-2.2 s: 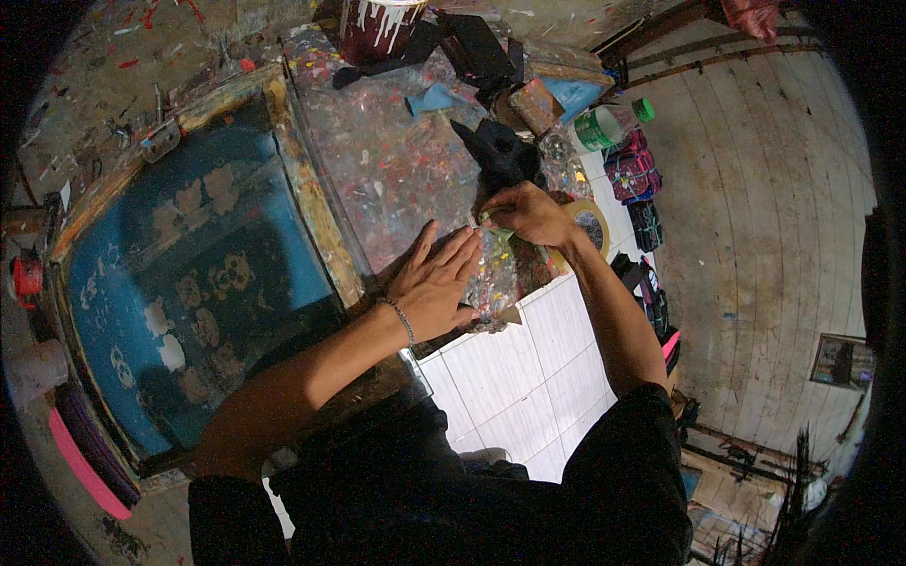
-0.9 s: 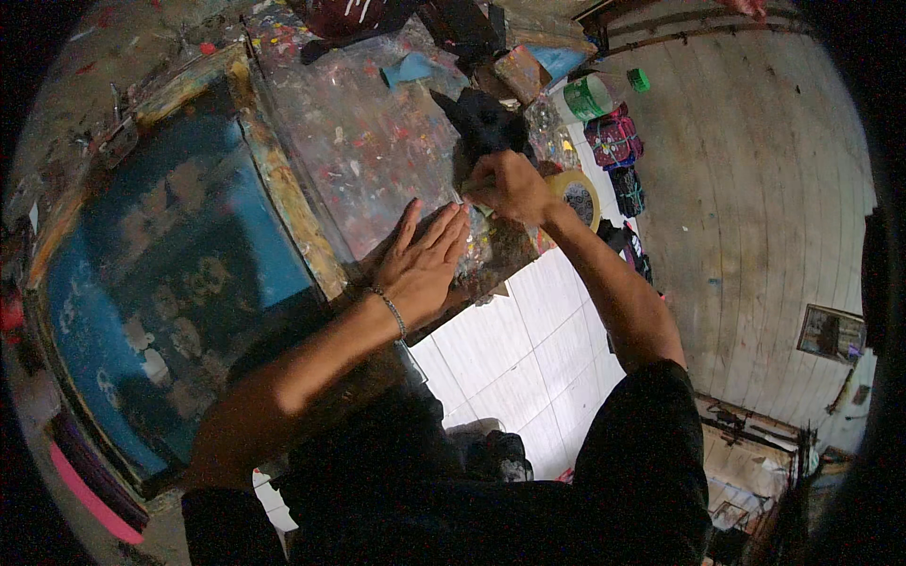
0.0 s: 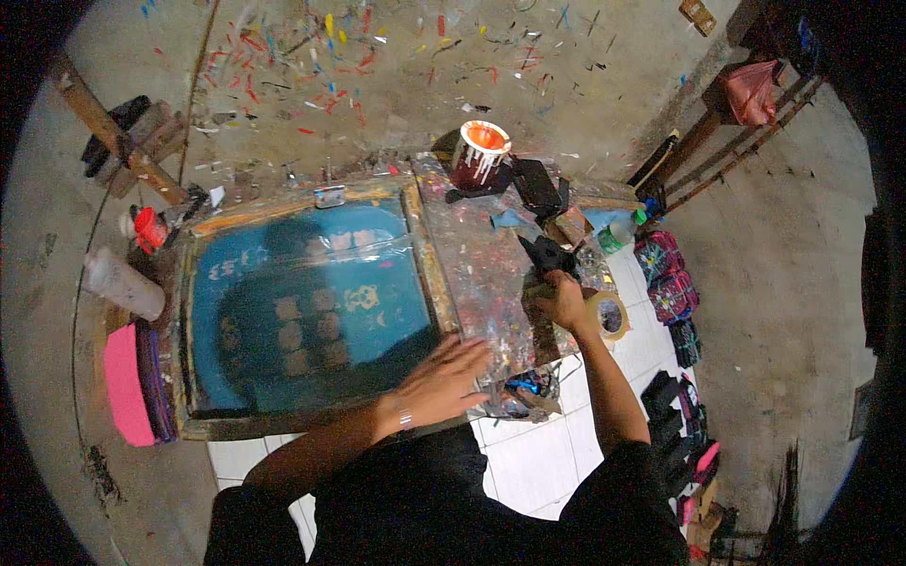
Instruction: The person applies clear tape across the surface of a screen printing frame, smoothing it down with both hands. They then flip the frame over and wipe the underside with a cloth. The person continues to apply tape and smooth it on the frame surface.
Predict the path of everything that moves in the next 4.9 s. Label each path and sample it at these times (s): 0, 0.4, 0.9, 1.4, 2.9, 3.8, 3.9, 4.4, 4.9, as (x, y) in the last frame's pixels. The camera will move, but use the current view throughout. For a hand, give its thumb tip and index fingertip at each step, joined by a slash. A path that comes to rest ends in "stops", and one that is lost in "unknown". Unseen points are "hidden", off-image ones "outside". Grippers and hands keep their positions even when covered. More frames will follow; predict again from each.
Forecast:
wooden screen printing frame with blue mesh: (311, 308) (299, 308) (288, 278) (290, 293) (281, 250) (275, 175) (276, 154) (266, 145) (272, 138)
clear plastic sheet: (488, 290) (479, 289) (490, 319) (495, 320) (425, 320) (406, 281) stops
left hand: (476, 397)/(475, 349) (329, 433)/(302, 398) (276, 395)/(249, 357) (293, 419)/(267, 386) (228, 340)/(215, 305) (188, 209)/(172, 195) (184, 176)/(163, 176) (182, 141)/(143, 134) (188, 130)/(142, 123)
right hand: (531, 299)/(540, 276) (503, 354)/(508, 334) (564, 360)/(567, 347) (527, 379)/(528, 368) (536, 355)/(535, 348) (497, 370)/(492, 362) (492, 370)/(488, 362) (476, 373)/(473, 366) (473, 371)/(469, 366)

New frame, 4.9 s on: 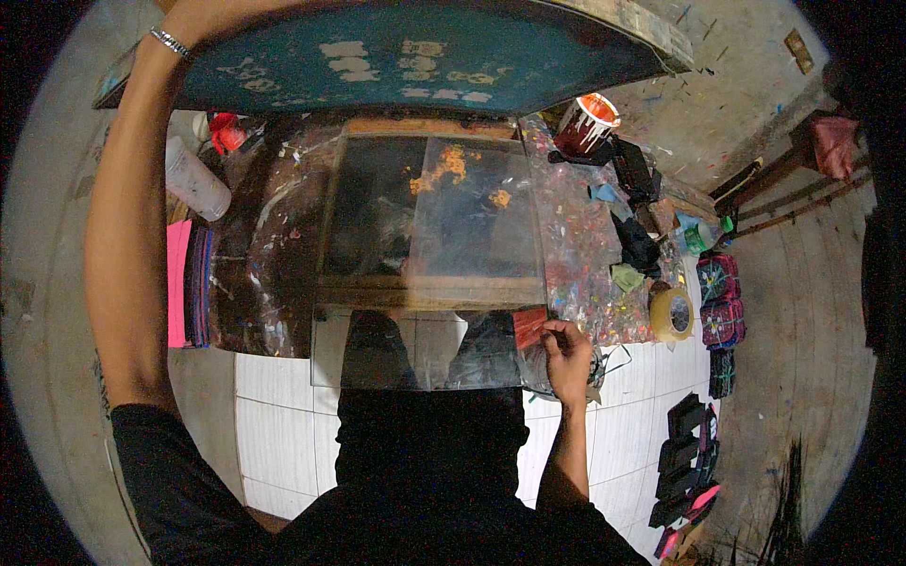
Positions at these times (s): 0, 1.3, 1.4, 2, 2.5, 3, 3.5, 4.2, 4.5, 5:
wooden screen printing frame with blue mesh: (396, 54) (430, 64) (439, 61) (419, 65) (452, 47) (453, 54) (445, 53) (425, 60) (442, 56) (445, 58)
clear plastic sheet: (493, 229) (509, 227) (509, 227) (509, 227) (505, 230) (507, 238) (511, 229) (510, 222) (508, 224) (505, 229)
left hand: outside (254, 37)/outside (282, 32)/outside (263, 41)/outside (286, 41)/outside (272, 40)/outside (318, 35)/outside (297, 46)/outside (321, 39)/(296, 11) (324, 42)/(293, 17)
right hand: (547, 335)/(544, 328) (609, 276)/(609, 268) (621, 285)/(622, 277) (616, 283)/(620, 268) (589, 199)/(593, 187) (595, 198)/(598, 191) (602, 220)/(608, 202) (581, 249)/(593, 220) (600, 231)/(611, 215) (604, 214)/(604, 218)

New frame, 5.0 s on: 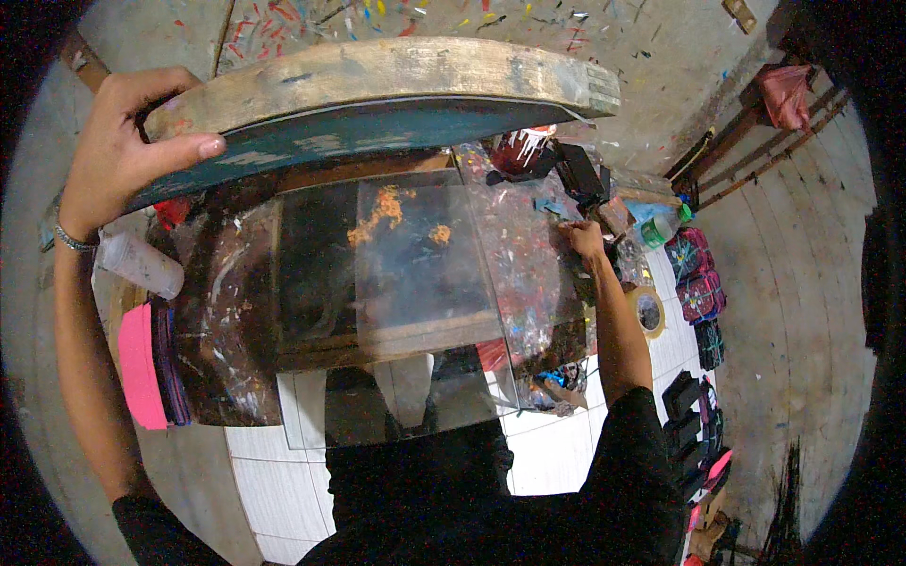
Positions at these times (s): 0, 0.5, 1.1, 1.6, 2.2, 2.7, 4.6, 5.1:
wooden screen printing frame with blue mesh: (340, 123) (331, 127) (328, 127) (332, 129) (347, 125) (364, 125) hidden hidden
clear plastic sheet: (462, 258) (463, 268) (461, 263) (462, 262) (457, 268) (459, 273) (447, 281) (446, 280)
left hand: (212, 141)/(185, 114) (219, 139)/(191, 106) (214, 160)/(201, 92) (215, 164)/(202, 97) (194, 161)/(177, 100) (178, 175)/(164, 98) unknown
right hand: (560, 225)/(560, 228) (563, 225)/(560, 229) (562, 227)/(560, 231) (560, 223)/(561, 230) (554, 206)/(557, 192) (545, 212)/(545, 205) stops

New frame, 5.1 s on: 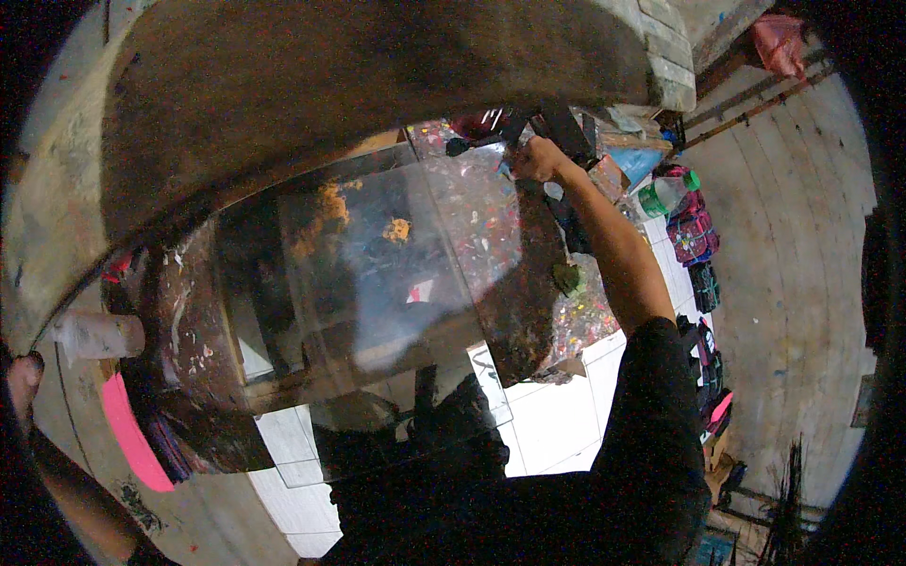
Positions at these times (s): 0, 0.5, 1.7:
right hand: (516, 175)/(522, 167) (515, 172)/(523, 163) (570, 275)/(573, 261)

